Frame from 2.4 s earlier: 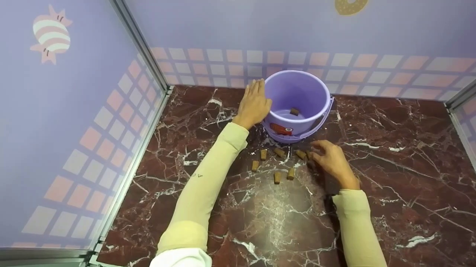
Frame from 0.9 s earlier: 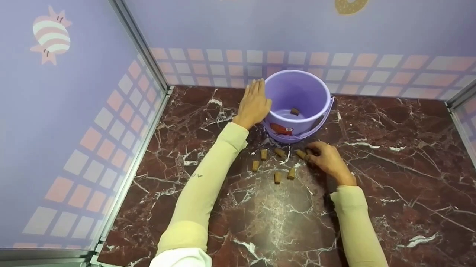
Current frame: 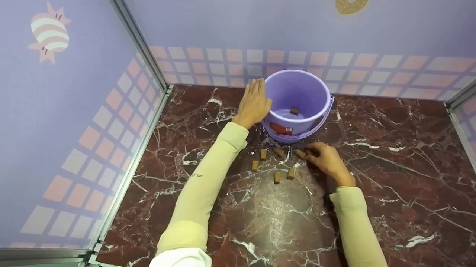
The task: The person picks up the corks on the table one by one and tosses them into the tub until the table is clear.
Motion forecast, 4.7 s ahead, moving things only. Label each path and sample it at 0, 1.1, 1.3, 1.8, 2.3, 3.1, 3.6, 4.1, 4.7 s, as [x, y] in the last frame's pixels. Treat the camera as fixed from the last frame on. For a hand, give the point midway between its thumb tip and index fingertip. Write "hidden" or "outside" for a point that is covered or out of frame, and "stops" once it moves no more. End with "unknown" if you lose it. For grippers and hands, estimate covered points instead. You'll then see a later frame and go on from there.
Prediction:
brown cork: [309, 154] [311, 156] [311, 156] [311, 156] [313, 154] [315, 149] [316, 146] [317, 142] [320, 136]
right hand: [304, 150] [307, 152] [307, 153] [308, 152] [310, 149] [312, 144] [314, 142] [314, 139] [318, 132]

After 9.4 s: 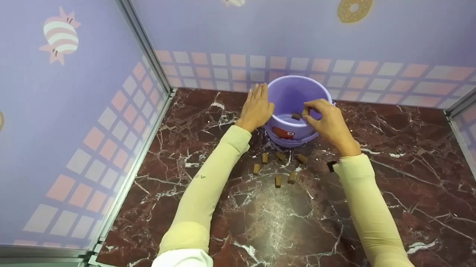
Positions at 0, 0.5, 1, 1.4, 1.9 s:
brown cork: [305, 112] [304, 112] [298, 113] [293, 114] [287, 115]

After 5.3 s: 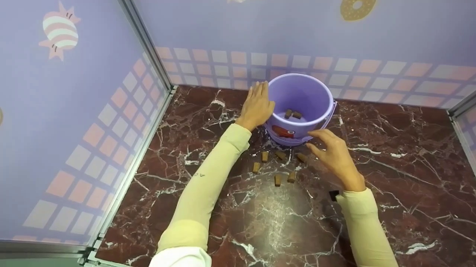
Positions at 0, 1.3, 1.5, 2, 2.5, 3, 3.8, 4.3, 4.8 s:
right hand: [305, 137] [304, 143] [305, 145] [303, 149] [302, 152] [299, 153] stops

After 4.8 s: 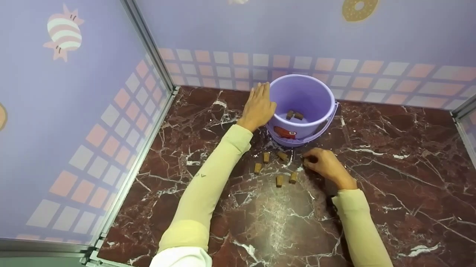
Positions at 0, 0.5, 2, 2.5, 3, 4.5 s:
brown cork: [306, 161] [306, 160] [313, 154] [315, 150] [315, 146] [317, 134]
right hand: [302, 157] [302, 157] [310, 150] [312, 147] [312, 144] [314, 131]

